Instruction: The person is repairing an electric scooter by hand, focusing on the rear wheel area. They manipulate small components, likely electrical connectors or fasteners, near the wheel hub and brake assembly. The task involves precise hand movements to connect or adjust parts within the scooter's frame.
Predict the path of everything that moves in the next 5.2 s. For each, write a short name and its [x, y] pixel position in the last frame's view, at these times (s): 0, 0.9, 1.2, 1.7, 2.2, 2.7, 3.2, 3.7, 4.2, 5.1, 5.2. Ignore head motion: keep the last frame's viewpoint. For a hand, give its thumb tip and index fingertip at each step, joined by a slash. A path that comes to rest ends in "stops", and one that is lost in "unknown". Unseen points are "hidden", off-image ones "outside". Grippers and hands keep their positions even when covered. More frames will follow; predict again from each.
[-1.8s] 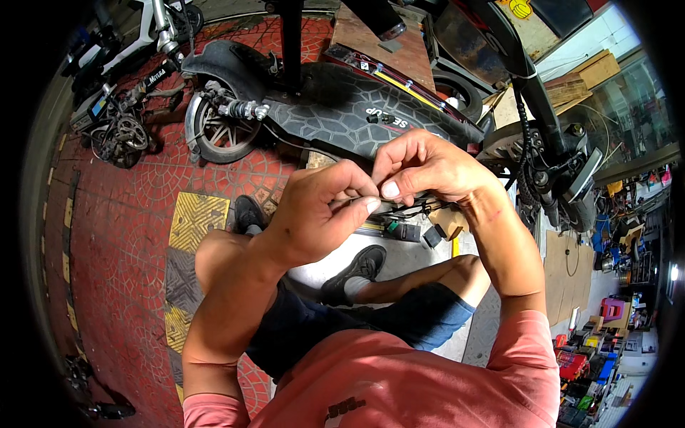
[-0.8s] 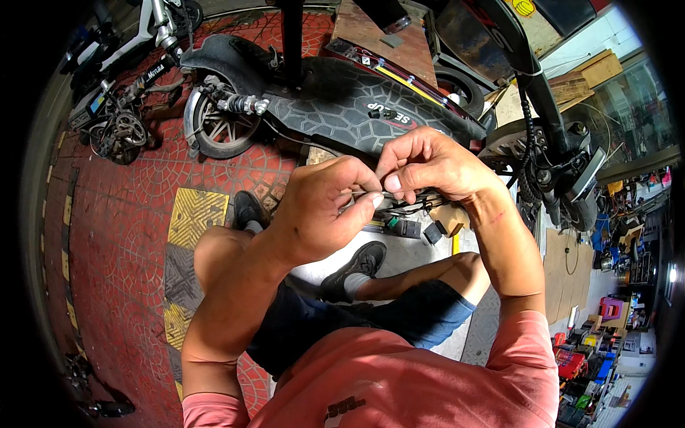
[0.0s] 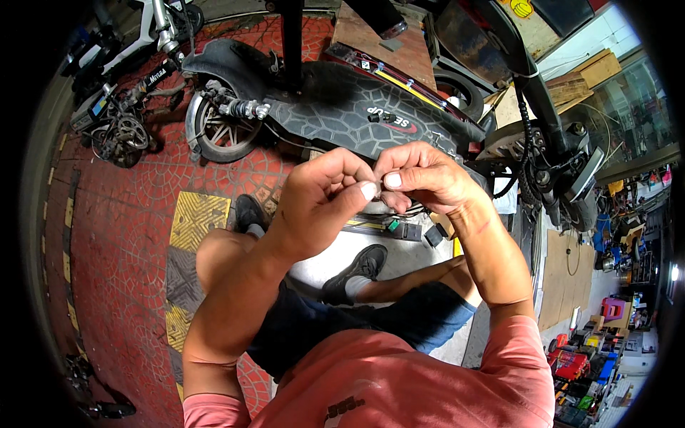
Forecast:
small black cable adjuster fitting: [382, 185] [379, 168] [381, 168] [379, 170] [377, 172] [378, 174] [378, 177] stops
thin silver metal wire: [379, 190] [372, 172] [372, 173] [372, 174] [371, 176] [371, 178] stops
left hand: [369, 192]/[366, 188] [364, 176]/[365, 175] [365, 178]/[367, 176] [366, 177]/[367, 176] [367, 176]/[367, 178] [365, 179]/[367, 178] [365, 183]/[369, 179] [365, 182]/[367, 181] [365, 182]/[368, 180] [367, 188]/[366, 186] [367, 188]/[365, 187]
right hand: [389, 179]/[377, 186] [391, 163]/[378, 162] [392, 162]/[378, 162] [391, 165]/[377, 165] [386, 172]/[377, 167] [386, 174]/[387, 171] [389, 174]/[383, 171] [383, 170]/[381, 176] [388, 180]/[382, 170] [379, 176]/[389, 187] [379, 175]/[389, 188]

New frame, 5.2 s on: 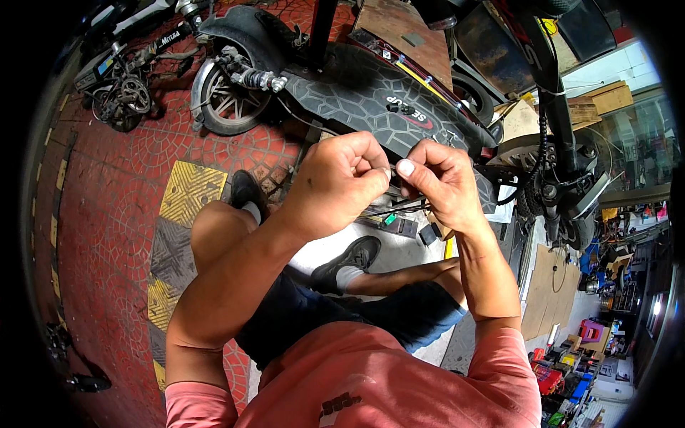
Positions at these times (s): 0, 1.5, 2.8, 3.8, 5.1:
small black cable adjuster fitting: [395, 169] [394, 157] [388, 156] [394, 158] [393, 175]
thin silver metal wire: [385, 169] hidden hidden [384, 159] [372, 175]
left hand: [384, 176]/[383, 175] [382, 153]/[384, 168] [381, 156]/[381, 164] [380, 158]/[379, 161] [378, 180]/[377, 175]
right hand: [398, 165]/[405, 179] [393, 143]/[402, 161] [390, 147]/[392, 164] [399, 163]/[397, 154] [397, 173]/[394, 183]

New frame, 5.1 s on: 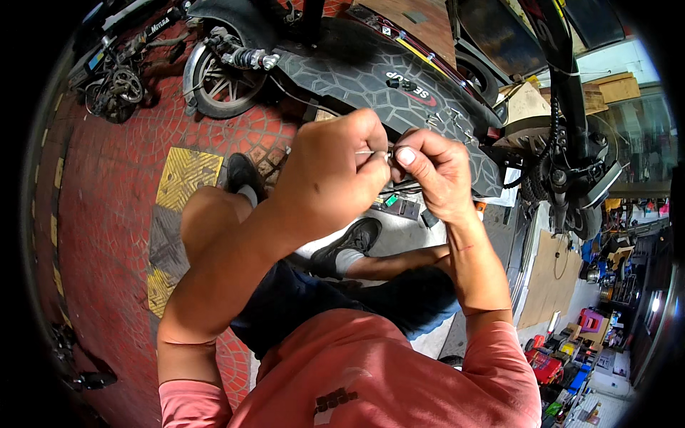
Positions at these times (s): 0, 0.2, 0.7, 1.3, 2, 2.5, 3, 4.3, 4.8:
small black cable adjuster fitting: [393, 153] [396, 174] [415, 189] [432, 194] [431, 198] [440, 199] [437, 201] [448, 209] [441, 208]
thin silver metal wire: [369, 153] [387, 172] [418, 191] [428, 192] [430, 196] [427, 194] [430, 198] [442, 207] [450, 211]
left hand: [377, 159]/[376, 153] [382, 177]/[380, 168] [419, 197]/[409, 189] [423, 196]/[424, 186] [426, 202]/[428, 192] [426, 199]/[425, 191] [429, 202]/[428, 197] [434, 210]/[432, 210] [444, 217]/[438, 214]
right hand: [397, 151]/[394, 162] [401, 160]/[388, 186] [424, 184]/[404, 199] [446, 187]/[426, 194] [440, 191]/[426, 205] [444, 203]/[443, 193] [444, 190]/[431, 211] [461, 202]/[440, 221] [454, 197]/[433, 218]

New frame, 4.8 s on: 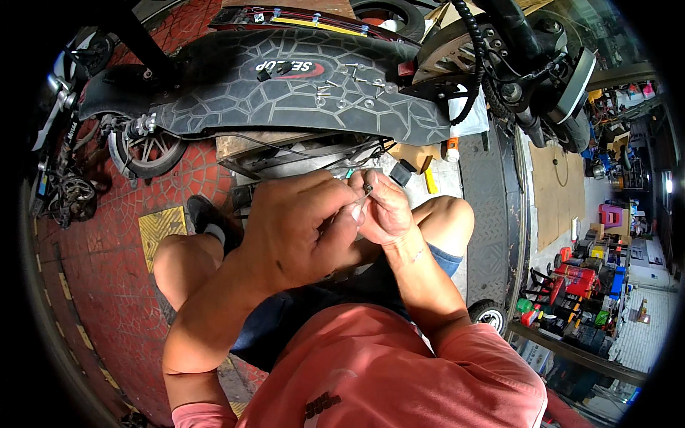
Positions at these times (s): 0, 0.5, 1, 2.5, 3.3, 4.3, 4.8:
small black cable adjuster fitting: [368, 188] [368, 188] [361, 186] [345, 186] stops
thin silver metal wire: [361, 200] [359, 199] [349, 192] [325, 187] [334, 188] [321, 184] [321, 188]
left hand: [355, 211]/[346, 209] [350, 208]/[347, 214] [340, 199]/[341, 206] [333, 191]/[330, 197] [330, 191]/[328, 196] [322, 186]/[322, 184] [328, 190]/[327, 187]
right hand: [380, 168]/[362, 203] [381, 169]/[363, 206] [375, 167]/[359, 201] [346, 191]/[360, 190] [350, 194]/[354, 186] [344, 190]/[352, 173] [343, 187]/[346, 197]

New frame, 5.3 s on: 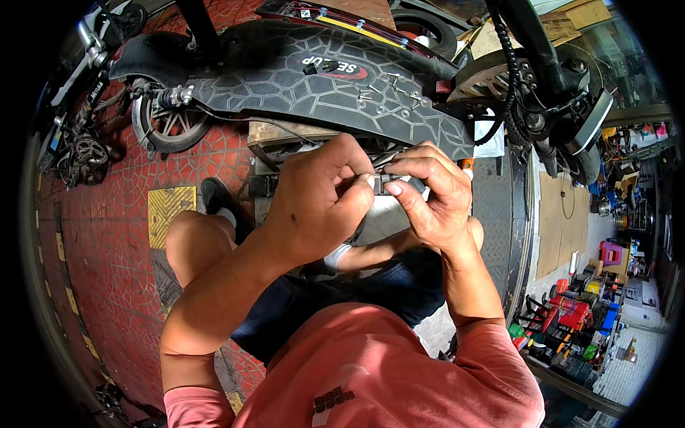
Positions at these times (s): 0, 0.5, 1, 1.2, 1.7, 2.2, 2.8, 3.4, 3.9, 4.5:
small black cable adjuster fitting: [385, 179] [384, 181] [382, 184] [384, 183] [383, 191] [393, 178] [388, 185] [372, 189] [362, 188] [360, 188]
thin silver metal wire: [362, 178] [358, 182] [360, 186] [358, 183] [368, 194] [375, 178] [363, 189] [358, 190] [356, 188] [353, 187]
left hand: [359, 181]/[360, 181] [361, 186]/[360, 184] [362, 187]/[361, 182] [361, 185]/[358, 181] [368, 190]/[365, 187] [360, 185]/[360, 182] [362, 191]/[362, 189] [336, 192]/[353, 183] [337, 187]/[346, 179] [332, 185]/[346, 185]
right hand: [385, 186]/[393, 171] [381, 190]/[388, 180] [384, 184]/[384, 188] [382, 193]/[391, 176] [385, 179]/[381, 206] [387, 188]/[396, 174] [383, 191]/[389, 185] [374, 191]/[359, 183] [364, 188]/[351, 177] [367, 190]/[352, 183]

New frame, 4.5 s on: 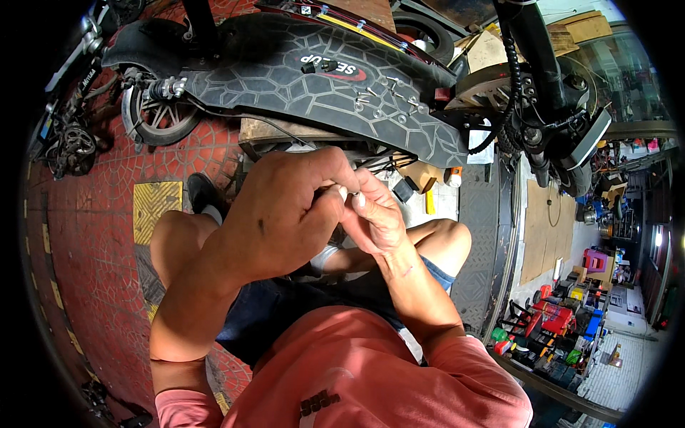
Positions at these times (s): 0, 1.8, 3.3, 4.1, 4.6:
small black cable adjuster fitting: [354, 194] [363, 193] [363, 198] [366, 202] [363, 207]
thin silver metal wire: [349, 194] [348, 194] [345, 199] [343, 202] [342, 206]
left hand: [328, 190]/[342, 192] [348, 196]/[343, 195] [343, 202]/[341, 203] [339, 208]/[336, 204] [348, 211]/[347, 209]
right hand: [362, 196]/[346, 188] [358, 199]/[368, 196] [362, 199]/[365, 204] [361, 211]/[369, 198] [362, 207]/[364, 214]

